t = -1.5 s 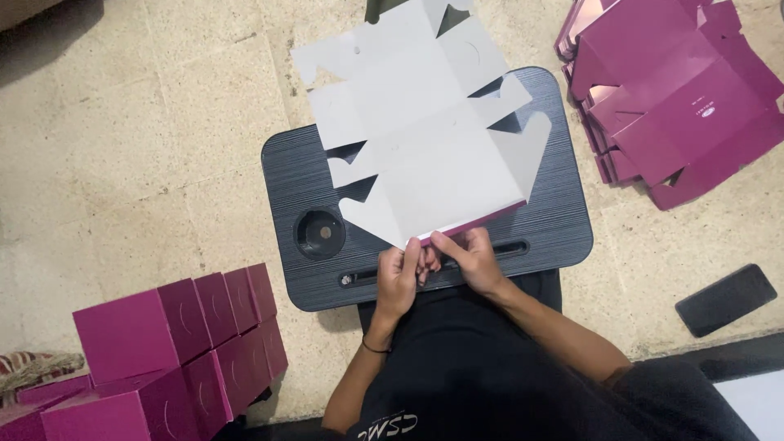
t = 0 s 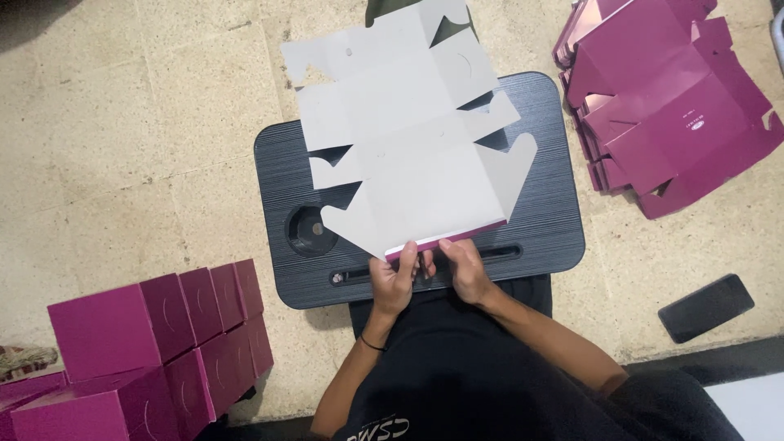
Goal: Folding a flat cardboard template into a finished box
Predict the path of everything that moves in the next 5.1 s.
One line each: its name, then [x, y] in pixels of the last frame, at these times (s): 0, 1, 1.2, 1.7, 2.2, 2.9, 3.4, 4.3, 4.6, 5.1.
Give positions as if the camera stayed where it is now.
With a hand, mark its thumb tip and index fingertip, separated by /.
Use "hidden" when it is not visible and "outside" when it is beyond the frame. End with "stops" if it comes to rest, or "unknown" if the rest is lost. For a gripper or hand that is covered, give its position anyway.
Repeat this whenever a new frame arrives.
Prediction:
magenta and white cardboard box template: [407, 135] [382, 148] [382, 150] [392, 145] [414, 134] [413, 137] [350, 217] [341, 214] [337, 210] [347, 204]
left hand: [418, 240]/[430, 268] [428, 246]/[427, 269] [420, 247]/[419, 271] [407, 258]/[412, 271] [410, 246]/[419, 276] [432, 258]/[437, 278] [423, 288]/[418, 267] [424, 259]/[406, 239] [397, 232]/[410, 247] [381, 241]/[407, 271]
right hand: [436, 237]/[419, 264] [456, 237]/[433, 262] [458, 237]/[441, 262] [485, 223]/[458, 251] [442, 234]/[438, 257] [439, 238]/[436, 263] [462, 235]/[459, 240] [434, 247]/[440, 256] [407, 258]/[421, 261] [428, 243]/[438, 266]

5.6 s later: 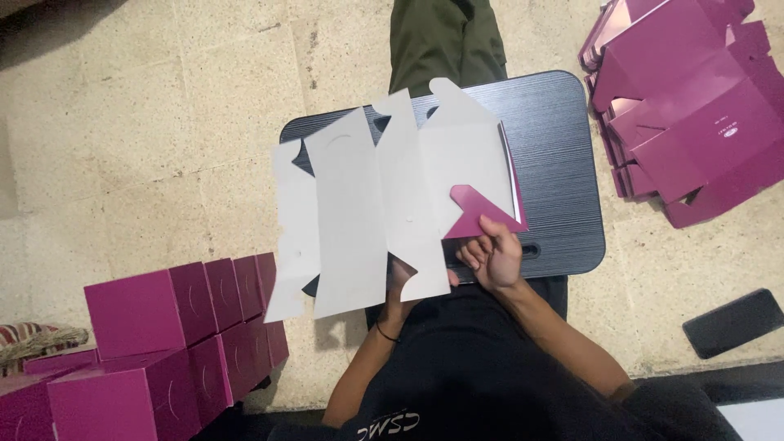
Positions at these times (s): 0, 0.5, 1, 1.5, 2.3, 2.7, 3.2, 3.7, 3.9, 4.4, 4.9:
magenta and white cardboard box template: [394, 198] [398, 194] [404, 194] [421, 190] [430, 172] [446, 174] [457, 171] [458, 168] [454, 168] [491, 159] [509, 171]
left hand: [429, 244]/[431, 273] [422, 229]/[429, 258] [429, 227]/[431, 264] [415, 247]/[420, 254] [389, 235]/[416, 265] [397, 228]/[425, 260] [421, 228]/[406, 226] [425, 221]/[445, 250] [421, 227]/[440, 253] [438, 247]/[425, 241] [396, 234]/[422, 259]
right hand: [484, 216]/[494, 252] [435, 245]/[445, 268] [435, 240]/[443, 263] [472, 215]/[477, 251] [444, 237]/[451, 264] [448, 240]/[448, 261] [430, 246]/[439, 267] [462, 232]/[437, 252] [431, 249]/[433, 242] [479, 229]/[475, 223] [430, 254]/[439, 254]

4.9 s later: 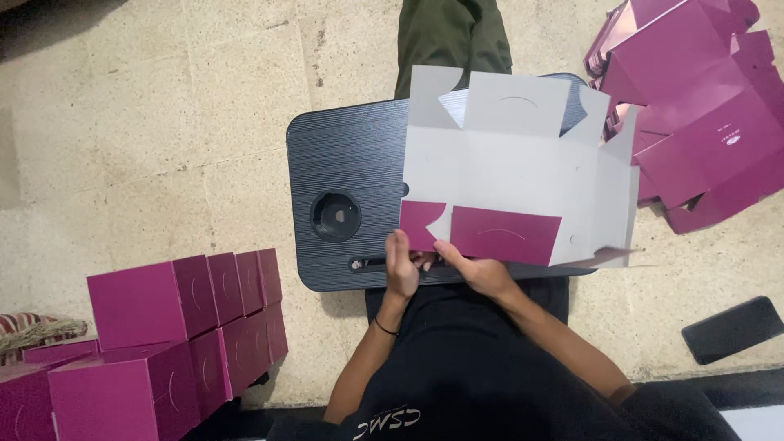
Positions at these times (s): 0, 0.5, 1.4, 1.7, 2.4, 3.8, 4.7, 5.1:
magenta and white cardboard box template: [514, 172] [517, 174] [349, 198] [371, 180] [393, 164] [359, 220] [385, 195] [402, 193]
left hand: [401, 232]/[425, 257] [407, 228]/[421, 259] [418, 244]/[450, 250] [413, 230]/[441, 236] [352, 259]/[395, 222] [433, 235]/[426, 257] [408, 221]/[424, 246] [402, 226]/[431, 246]
right hand: [434, 252]/[443, 253] [443, 256]/[449, 249] [441, 240]/[440, 239] [444, 235]/[444, 236] [492, 202]/[493, 189] [444, 232]/[440, 248] [481, 210]/[475, 232] [456, 221]/[455, 254]

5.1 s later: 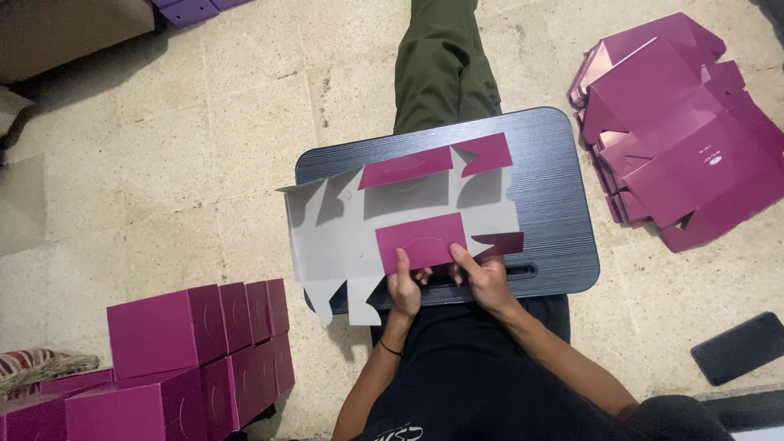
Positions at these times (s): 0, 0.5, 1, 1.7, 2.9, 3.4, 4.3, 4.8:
magenta and white cardboard box template: [402, 220] [404, 221] [429, 215] [453, 195] [452, 209] [464, 213] [481, 196] [497, 197]
left hand: [402, 252]/[431, 270] [405, 246]/[426, 268] [407, 248]/[426, 269] [437, 260]/[421, 249] [413, 247]/[427, 285] [419, 237]/[430, 275] [392, 252]/[351, 229] [414, 244]/[369, 221]
right hand: [452, 244]/[453, 275] [456, 240]/[454, 277] [456, 244]/[453, 273] [479, 228]/[468, 256] [444, 255]/[450, 274] [438, 262]/[447, 279] [473, 233]/[467, 257] [454, 245]/[454, 267]

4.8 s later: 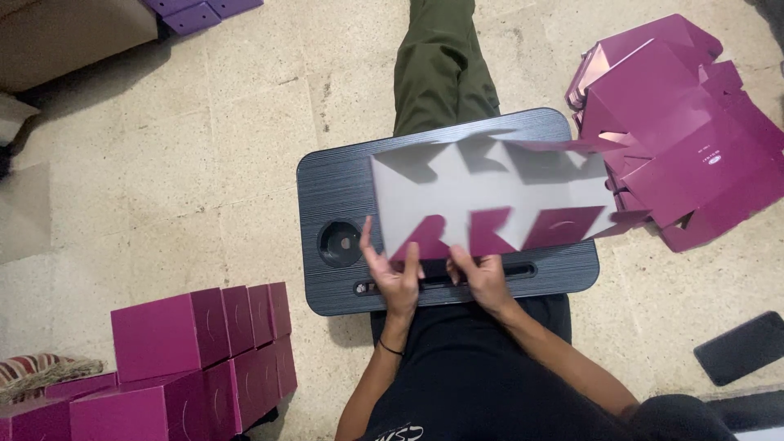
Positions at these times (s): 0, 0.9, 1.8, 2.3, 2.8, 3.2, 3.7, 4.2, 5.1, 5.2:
magenta and white cardboard box template: [496, 198] [516, 214] [508, 219] [503, 220] [492, 206] [465, 193] [442, 191] [392, 198] [384, 209] [384, 209]
left hand: [414, 246]/[369, 223] [411, 248]/[409, 221] [396, 225]/[405, 238] [382, 206]/[387, 217] [362, 201]/[368, 204] [308, 217]/[286, 204] [442, 258]/[429, 226] [412, 239]/[390, 218] [418, 248]/[424, 249] [419, 248]/[426, 248]
right hand: [454, 247]/[454, 269] [438, 253]/[444, 276] [450, 277]/[424, 277] [467, 268]/[429, 272] [407, 297]/[415, 286] [459, 301]/[455, 291] [553, 203]/[557, 185] [487, 227]/[472, 231] [465, 232]/[446, 239] [466, 231]/[453, 231]

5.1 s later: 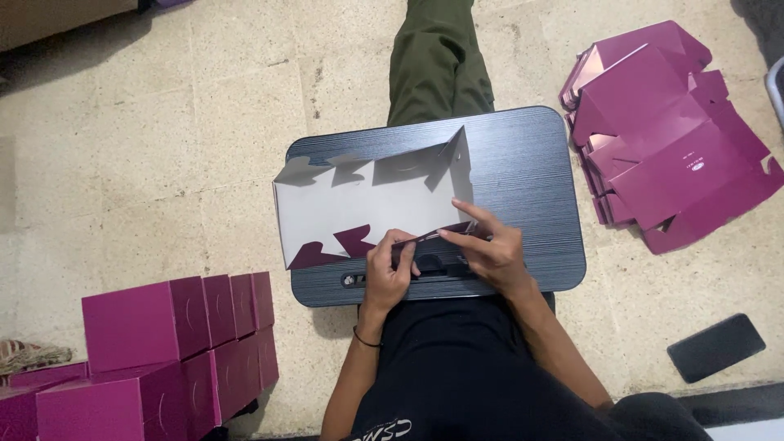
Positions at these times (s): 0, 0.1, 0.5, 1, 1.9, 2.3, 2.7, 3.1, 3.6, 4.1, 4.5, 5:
magenta and white cardboard box template: [377, 202] [378, 201] [378, 202] [396, 190] [396, 193] [392, 189] [389, 188] [437, 172] [427, 186] [420, 188] [409, 200] [420, 193]
left hand: [411, 242]/[416, 244] [411, 243]/[419, 244] [409, 246]/[416, 245] [374, 239]/[361, 219] [407, 242]/[392, 246] [399, 233]/[395, 232] [402, 237]/[401, 229] [442, 250]/[440, 223] [402, 244]/[387, 227] [412, 237]/[407, 230] [437, 261]/[424, 242] [458, 272]/[436, 263]
right hand: [460, 228]/[441, 236] [460, 228]/[448, 228] [450, 235]/[448, 236] [472, 222]/[470, 226] [468, 224]/[467, 226] [458, 233]/[459, 232] [464, 240]/[457, 238] [461, 238]/[452, 239] [487, 211]/[491, 193] [463, 233]/[473, 211] [454, 256]/[445, 250] [465, 235]/[445, 230]

